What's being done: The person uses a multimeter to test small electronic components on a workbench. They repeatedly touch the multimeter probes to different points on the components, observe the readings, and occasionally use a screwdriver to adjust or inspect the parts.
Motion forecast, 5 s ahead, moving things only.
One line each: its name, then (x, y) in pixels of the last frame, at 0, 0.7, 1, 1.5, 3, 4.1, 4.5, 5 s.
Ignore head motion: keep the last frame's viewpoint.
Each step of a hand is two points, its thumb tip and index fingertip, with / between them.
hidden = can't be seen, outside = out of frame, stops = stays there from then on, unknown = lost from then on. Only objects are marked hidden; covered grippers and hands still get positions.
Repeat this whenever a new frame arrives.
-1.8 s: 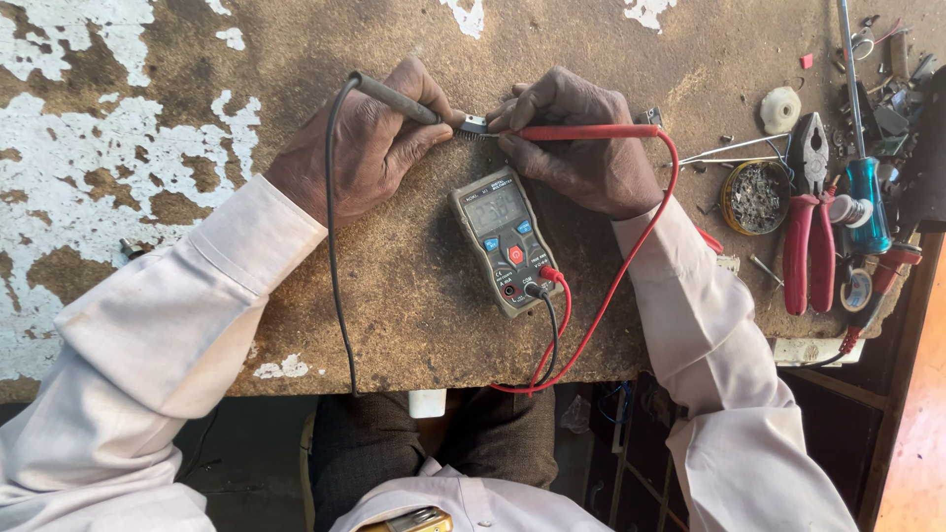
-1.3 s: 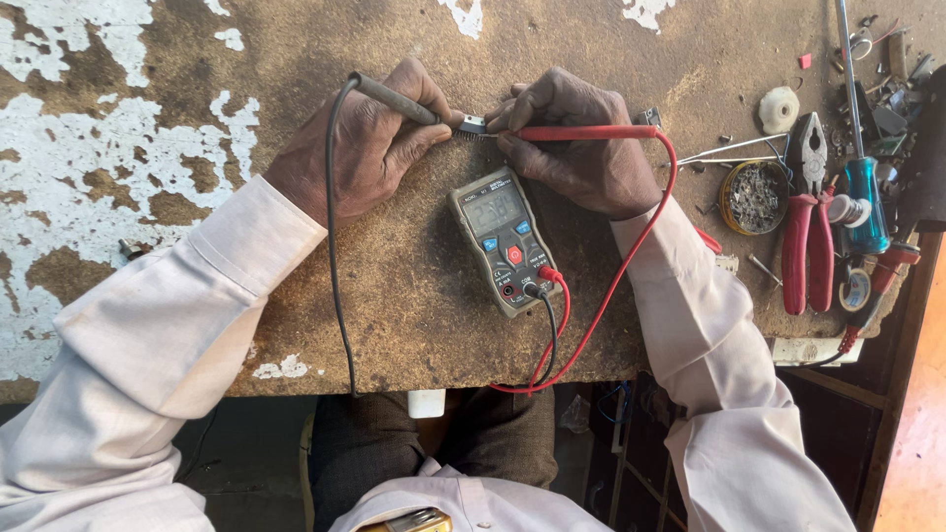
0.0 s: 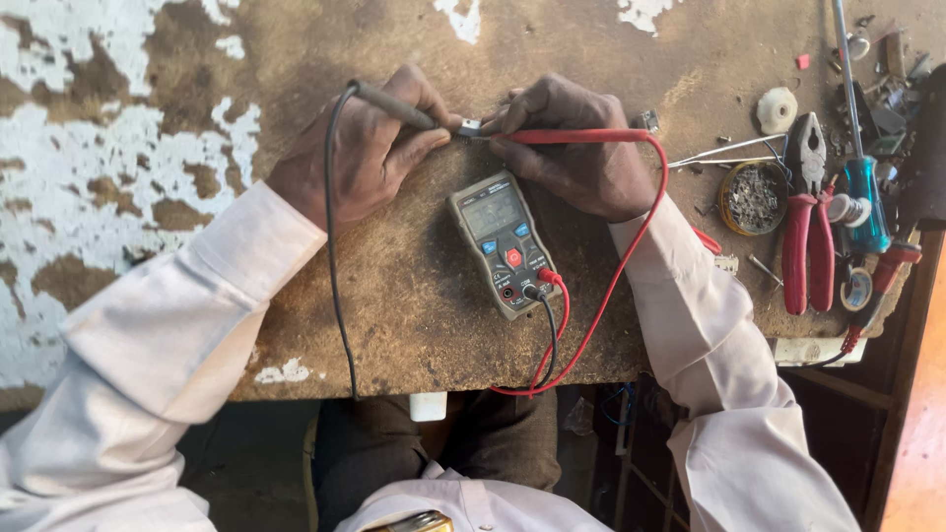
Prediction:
black multimeter probe: (396, 108) (384, 109) (352, 118) (335, 126) (325, 135) (351, 131) (379, 134) (390, 127)
red multimeter probe: (569, 136) (560, 152) (512, 170) (501, 146) (490, 153) (580, 80) (574, 124) (571, 124)
black multi-pin chip with metal tab: (470, 129) (488, 124) hidden hidden (441, 136) (454, 136) stops
left hand: (449, 139)/(436, 116) (452, 132)/(446, 107) (419, 135)/(416, 108) (398, 140)/(376, 127) (380, 149)/(371, 135) (412, 158)/(406, 131) (440, 155)/(421, 135) (440, 152)/(427, 131)
right hand: (496, 150)/(510, 127) (503, 155)/(491, 98) (499, 155)/(468, 112) (485, 154)/(465, 100) (480, 143)/(452, 104) (508, 114)/(500, 107) (501, 140)/(510, 128) (502, 142)/(508, 126)

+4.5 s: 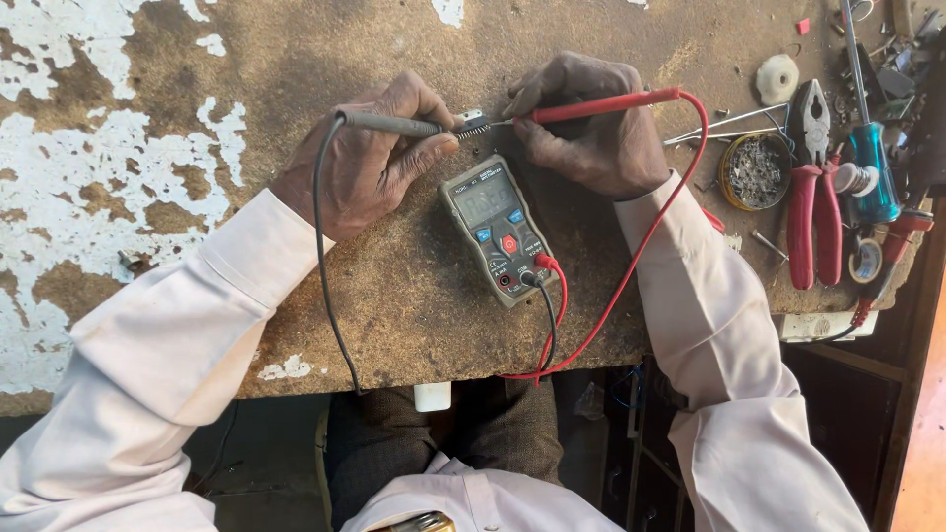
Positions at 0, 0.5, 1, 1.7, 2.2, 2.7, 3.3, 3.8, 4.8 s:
black multimeter probe: (392, 124) (402, 117) (407, 117) (404, 116) (405, 117) (404, 115) (408, 99) stops
left hand: (455, 145)/(434, 123) (455, 140)/(440, 119) (457, 140)/(443, 118) (460, 140)/(441, 117) (457, 139)/(439, 116) (457, 137)/(439, 115) (469, 143)/(461, 122) stops

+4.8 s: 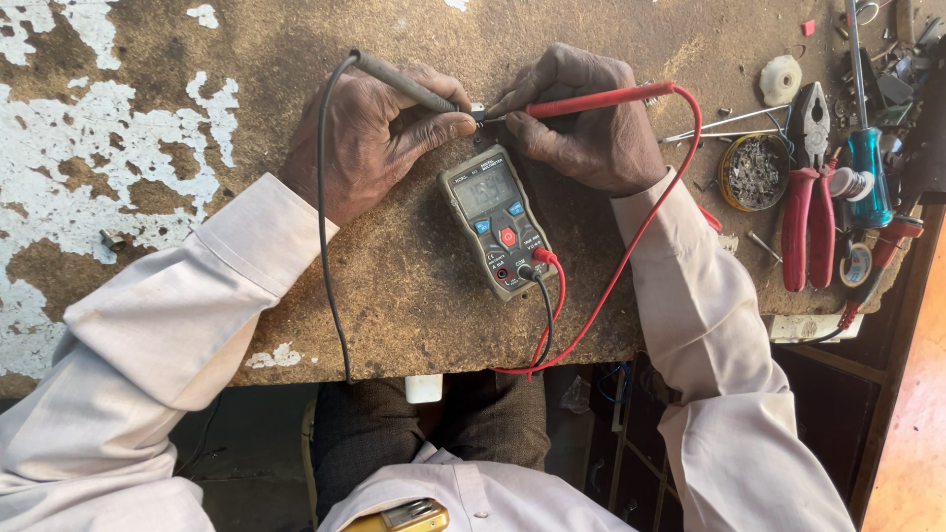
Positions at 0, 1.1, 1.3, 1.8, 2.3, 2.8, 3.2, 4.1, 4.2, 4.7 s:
black multimeter probe: (406, 84) (403, 84) (405, 84) (406, 86) (397, 76) (402, 82) (393, 74) stops
left hand: (473, 131)/(464, 109) (471, 130)/(462, 109) (470, 132)/(462, 113) (470, 134)/(461, 112) (469, 111)/(459, 87) (470, 124)/(469, 99) (461, 122)/(460, 96) stops
right hand: (511, 124)/(518, 106) (508, 125)/(524, 110) (506, 126)/(521, 109) (506, 129)/(521, 112) (524, 126)/(529, 109) (518, 139)/(522, 109) stops

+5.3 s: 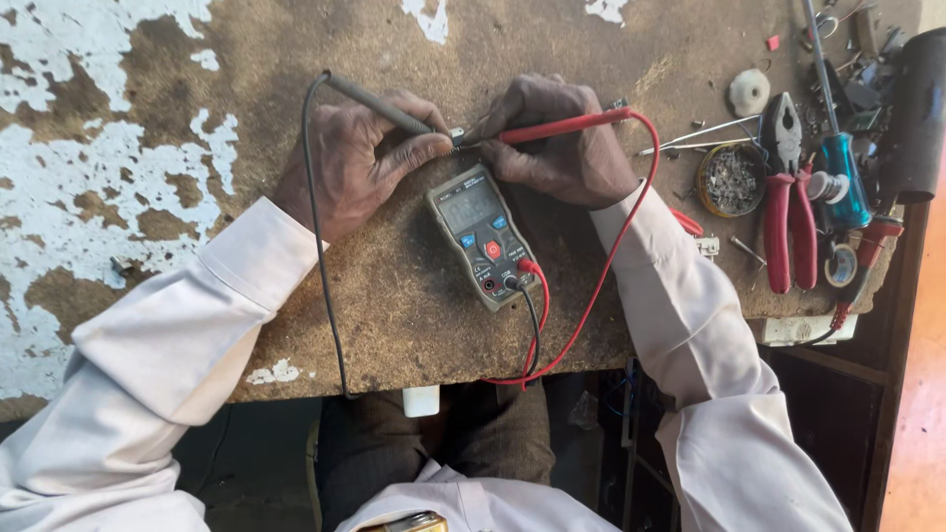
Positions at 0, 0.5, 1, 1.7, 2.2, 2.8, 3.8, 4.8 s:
black multimeter probe: (380, 106) (381, 114) (369, 101) (391, 104) (389, 106) (392, 114) (410, 111) (402, 106)
red multimeter probe: (559, 127) (559, 132) (779, 108) (536, 110) (506, 122) (592, 108) (569, 104) (567, 104)
small square metal component: (619, 106) (619, 106) (619, 106) hidden hidden (472, 125) stops
left hand: (451, 148)/(441, 131) (451, 148)/(444, 139) (443, 131)/(440, 117) (461, 138)/(457, 124) (459, 126)/(441, 110) (458, 125)/(455, 114) (468, 135)/(457, 113) (462, 136)/(452, 117)
right hand: (488, 154)/(503, 136) (489, 153)/(494, 140) (696, 75)/(729, 37) (514, 101)/(532, 71) (477, 108)/(499, 77) (538, 96)/(531, 73) (506, 128)/(504, 114) (505, 129)/(503, 118)

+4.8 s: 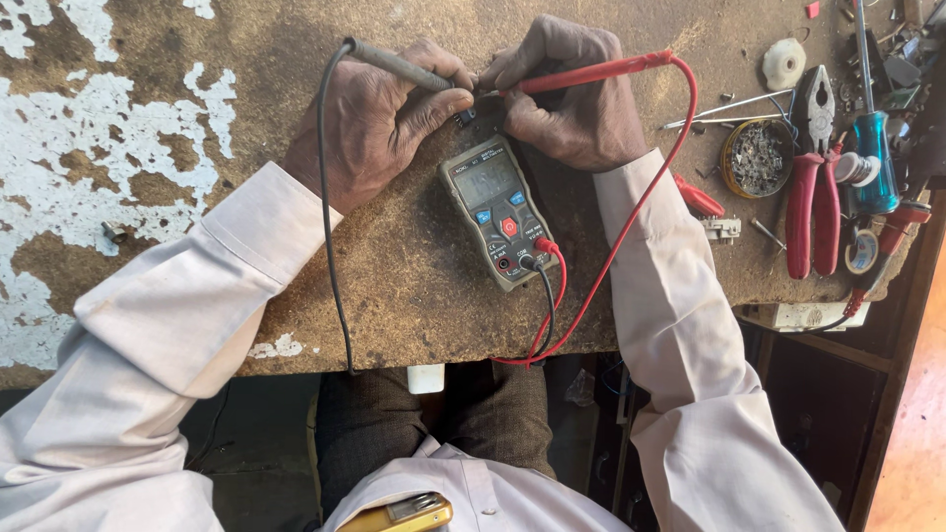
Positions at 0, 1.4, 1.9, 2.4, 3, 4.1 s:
black multimeter probe: (402, 68) (400, 67) (399, 65) (379, 64) (392, 70) (393, 67)

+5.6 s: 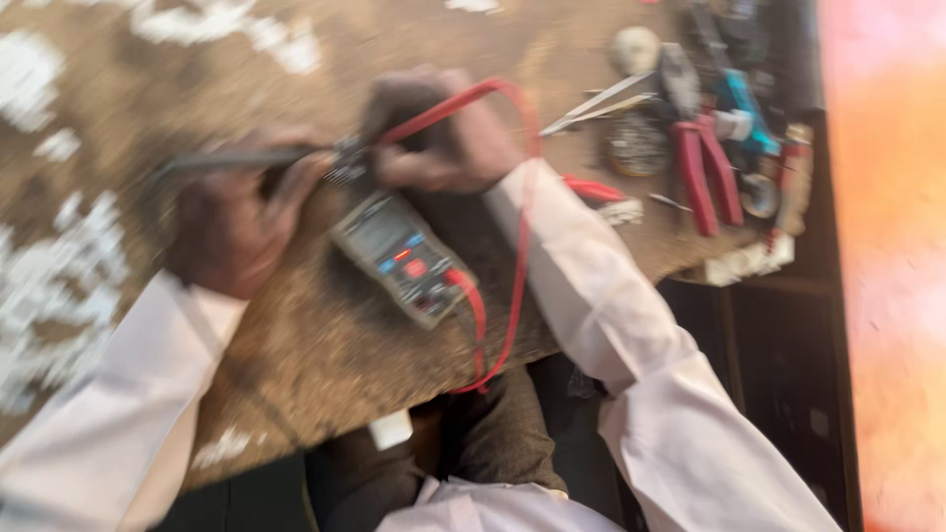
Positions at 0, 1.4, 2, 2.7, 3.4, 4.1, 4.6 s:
black multimeter probe: (239, 160) (224, 161) (214, 163) (226, 157) (220, 161) (245, 139) (253, 175)
red multimeter probe: (433, 114) (389, 163) (441, 93) (470, 92) (470, 92) (470, 92) (471, 102)
left hand: (332, 153)/(317, 146) (300, 158)/(286, 152) (300, 149)/(287, 141) (305, 150)/(294, 139) (307, 152)/(300, 141) (324, 135)/(320, 110) (322, 158)/(335, 131)
right hand: (386, 160)/(381, 144) (359, 179)/(353, 111) (439, 70)/(430, 20) (735, 157)/(745, 163) (875, 119)/(883, 111) (391, 151)/(391, 106) (484, 107)/(463, 100)

